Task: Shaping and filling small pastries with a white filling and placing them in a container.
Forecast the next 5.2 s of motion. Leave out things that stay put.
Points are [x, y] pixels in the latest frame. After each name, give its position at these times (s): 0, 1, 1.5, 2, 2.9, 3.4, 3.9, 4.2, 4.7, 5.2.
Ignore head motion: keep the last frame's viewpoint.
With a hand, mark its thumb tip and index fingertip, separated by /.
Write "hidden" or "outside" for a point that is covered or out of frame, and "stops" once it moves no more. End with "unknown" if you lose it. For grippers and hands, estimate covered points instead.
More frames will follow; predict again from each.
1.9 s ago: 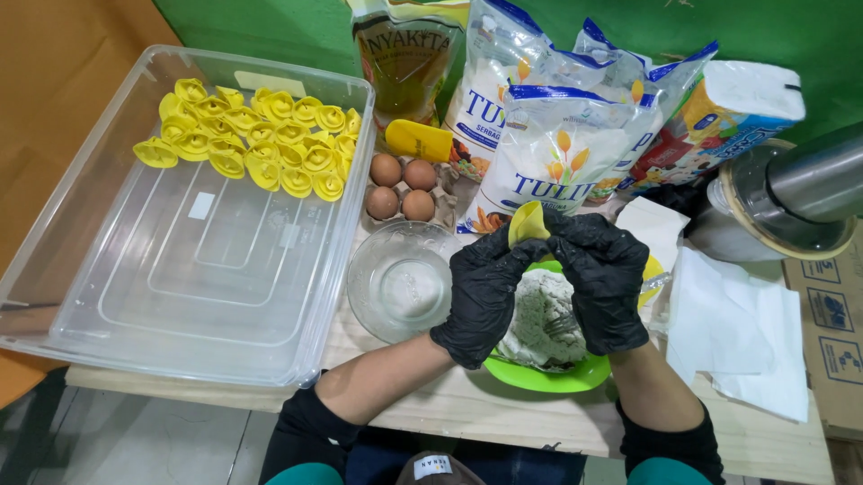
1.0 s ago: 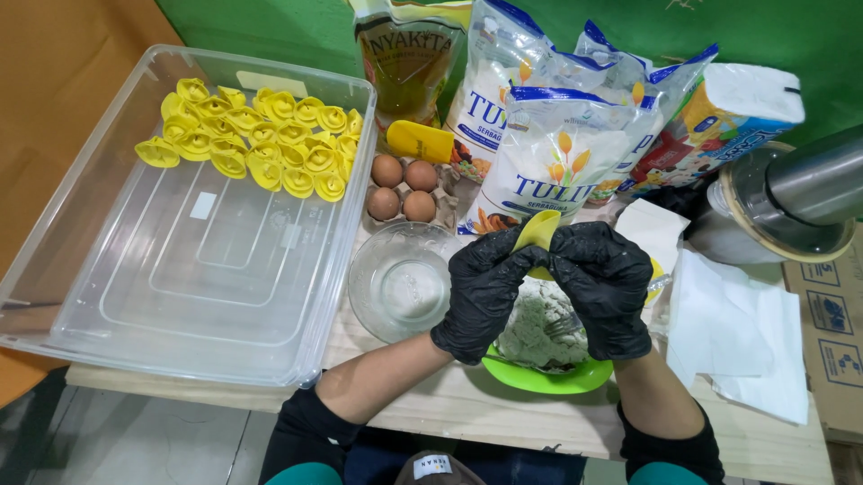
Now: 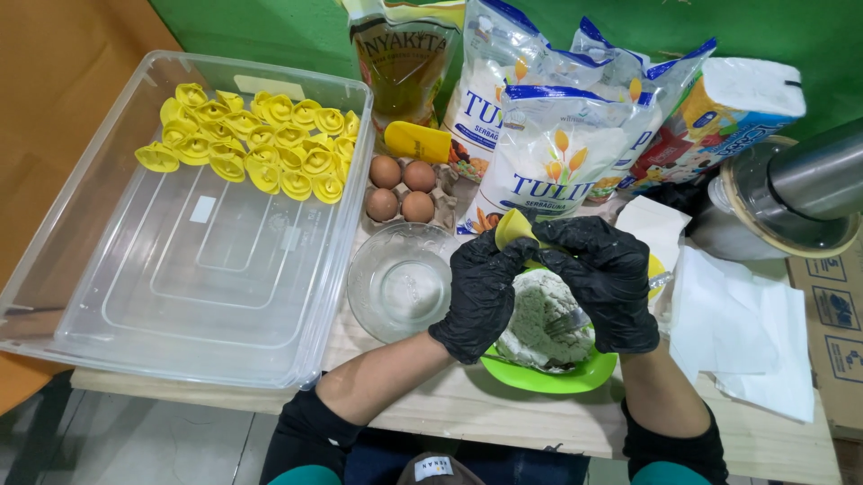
yellow folded dumpling: [514, 229] [517, 228] [545, 229] [533, 238] [539, 240] [539, 243] [533, 237] [507, 261] [419, 250] [424, 254]
left hand: [497, 239]/[523, 228] [500, 232]/[526, 233] [516, 240]/[513, 221] [516, 230]/[520, 220] [535, 230]/[536, 222] [535, 228]/[535, 224] [553, 231]/[549, 206] [509, 259]/[508, 238] [412, 242]/[407, 220] [417, 245]/[413, 229]
right hand: [541, 248]/[546, 234] [538, 257]/[545, 240] [567, 222]/[577, 207] [543, 240]/[556, 226] [554, 246]/[554, 236] [540, 241]/[551, 217] [555, 234]/[560, 224] [526, 250]/[530, 251] [456, 270]/[470, 269] [433, 259]/[435, 259]

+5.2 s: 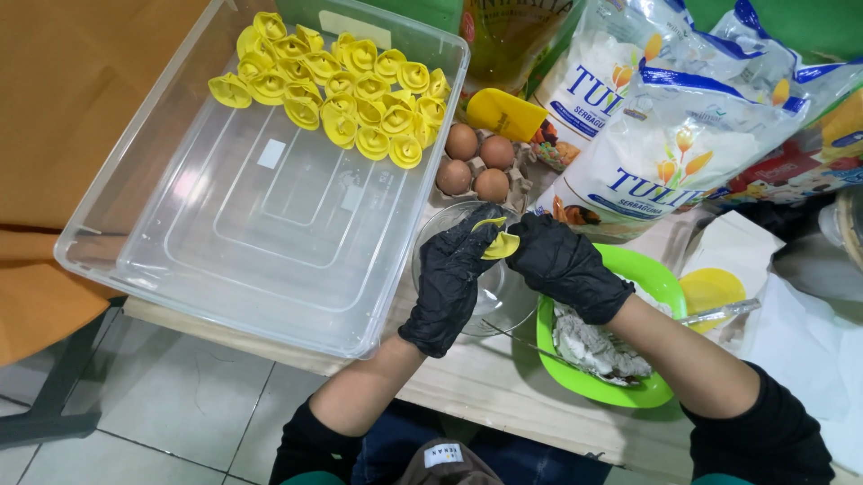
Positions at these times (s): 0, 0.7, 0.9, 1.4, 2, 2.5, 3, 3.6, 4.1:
yellow folded dumpling: [498, 240] [512, 262] [515, 267] [518, 269] [505, 243] [505, 248] [517, 258] stops
left hand: [494, 230]/[489, 212] [512, 246]/[515, 231] [518, 249]/[521, 233] [523, 248]/[527, 236] [498, 232]/[494, 211] [507, 247]/[498, 219] [524, 252]/[520, 233] [522, 248]/[514, 217] [532, 253]/[524, 223]
right hand: [505, 247]/[507, 246] [537, 266]/[530, 253] [537, 258]/[532, 248] [543, 249]/[552, 245] [517, 266]/[529, 220] [524, 251]/[522, 230] [533, 249]/[537, 238] [529, 242]/[531, 229] [524, 245]/[526, 232]

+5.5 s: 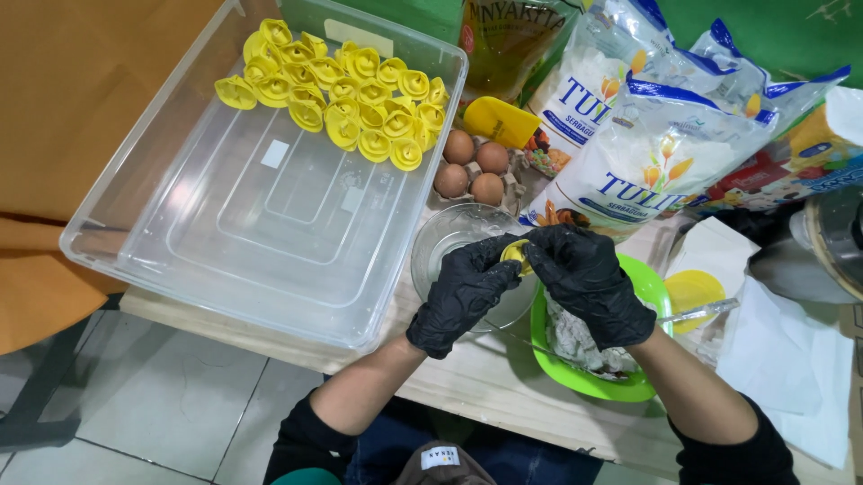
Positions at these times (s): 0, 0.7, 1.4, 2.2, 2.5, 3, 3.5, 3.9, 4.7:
yellow folded dumpling: [515, 255] [422, 192] [298, 143] [267, 110] stops
round yellow pastry wrapper: hidden hidden hidden hidden hidden hidden [695, 296] [695, 296] [678, 286]
left hand: [524, 257]/[518, 237] [395, 263]/[359, 155] [292, 139]/[278, 113] [260, 95]/[255, 71] [360, 162]/[352, 117] [574, 339]/[571, 261] [541, 321]/[558, 304] [546, 329]/[565, 309] [534, 357]/[553, 313]
right hand: [526, 242]/[527, 239] [425, 185]/[425, 171] [286, 127]/[291, 111] [268, 82]/[293, 99] [364, 143]/[376, 147] [610, 271]/[600, 255] [745, 288]/[747, 266] [703, 304]/[709, 279] [670, 302]/[686, 272]

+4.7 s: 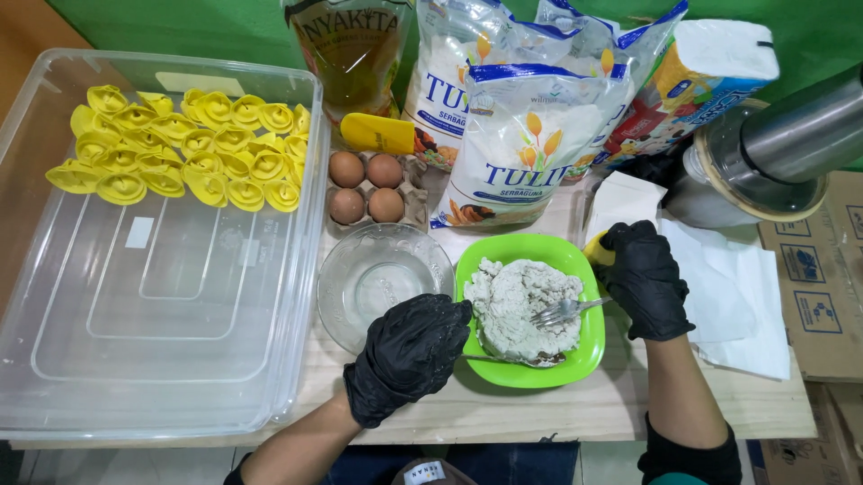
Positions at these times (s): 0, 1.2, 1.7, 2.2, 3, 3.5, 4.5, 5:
round yellow pastry wrapper: [599, 249] [425, 263] [427, 259] [427, 260] [424, 283] [425, 275] [428, 283] [429, 314]
round yellow pastry wrapper: hidden [433, 262] [433, 257] [434, 258] [433, 282] [464, 260] [606, 254] [606, 254]
left hand: [461, 371]/[467, 321] [442, 297]/[429, 254] [427, 291]/[430, 265] [438, 293]/[437, 284] [442, 302]/[431, 294] [412, 284]/[412, 274] [414, 273]/[415, 244] [364, 328]/[398, 249]
right hand: [597, 267]/[605, 232] [444, 293]/[447, 262] [439, 303]/[441, 276] [440, 303]/[446, 279] [434, 316]/[435, 283] [477, 260]/[480, 245] [550, 240]/[552, 206] [452, 286]/[439, 278]

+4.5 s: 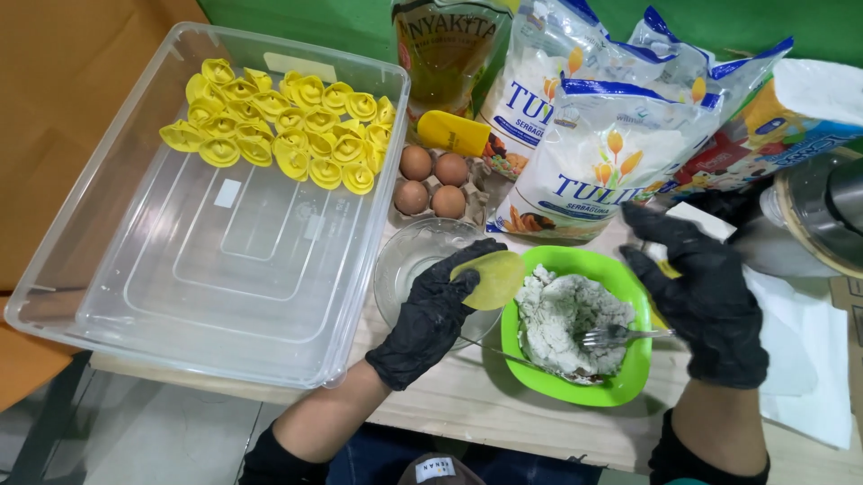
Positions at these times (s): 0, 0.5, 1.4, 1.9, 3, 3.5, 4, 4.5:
round yellow pastry wrapper: [491, 279] [503, 304] [484, 294] [523, 319] [551, 337] [546, 332] [548, 332] [522, 309]
metal fork: [636, 334] [636, 334] [620, 330] [652, 313] [670, 292] [687, 315] [665, 289] [651, 276]
left hand: [478, 267]/[482, 241] [439, 307]/[473, 240] [468, 279]/[483, 241] [511, 300]/[529, 266] [534, 328]/[551, 293] [530, 322]/[546, 285] [532, 321]/[546, 285] [505, 286]/[519, 251]
right hand: [620, 256]/[628, 223] [525, 283]/[513, 273] [629, 341]/[617, 312] [681, 335]/[642, 313] [599, 321]/[613, 328] [613, 300]/[630, 317] [592, 304]/[605, 314] [618, 268]/[620, 273]

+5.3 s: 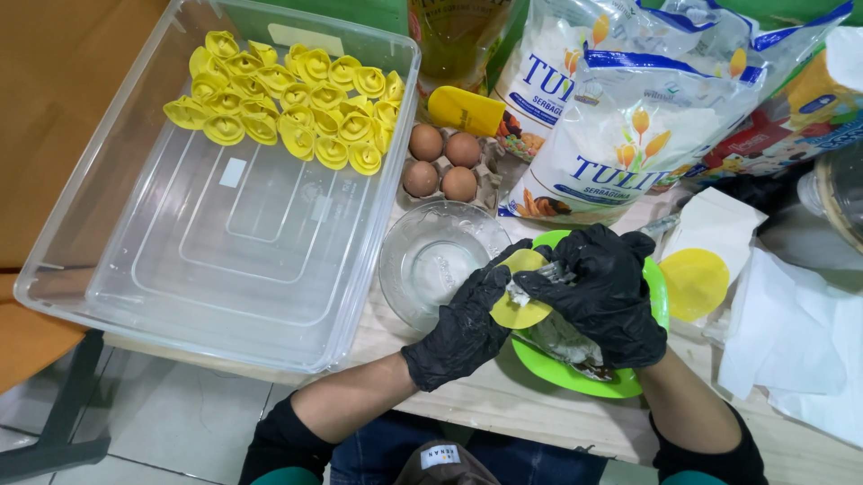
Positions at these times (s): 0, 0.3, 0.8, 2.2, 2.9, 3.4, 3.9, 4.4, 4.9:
round yellow pastry wrapper: [520, 290] [518, 287] [519, 287] [553, 315] [554, 315] [532, 296] [519, 291] stops
metal fork: [600, 253] [611, 258] [616, 257] [717, 316] [689, 281] [668, 270] [597, 257] [599, 256] [679, 271]
left hand: [510, 268]/[522, 241] [514, 273]/[520, 239] [515, 276]/[521, 240] [546, 295]/[545, 260] [542, 300]/[545, 261] [514, 284]/[521, 247] [506, 280]/[513, 244] [524, 296]/[520, 246] [509, 286]/[517, 245]
right hand: [527, 276]/[564, 270] [531, 266]/[566, 264] [531, 279]/[578, 267] [634, 304]/[633, 296] [614, 298]/[620, 292] [619, 266]/[618, 273] [532, 286]/[557, 278] [541, 276]/[559, 277] [606, 283]/[626, 280]

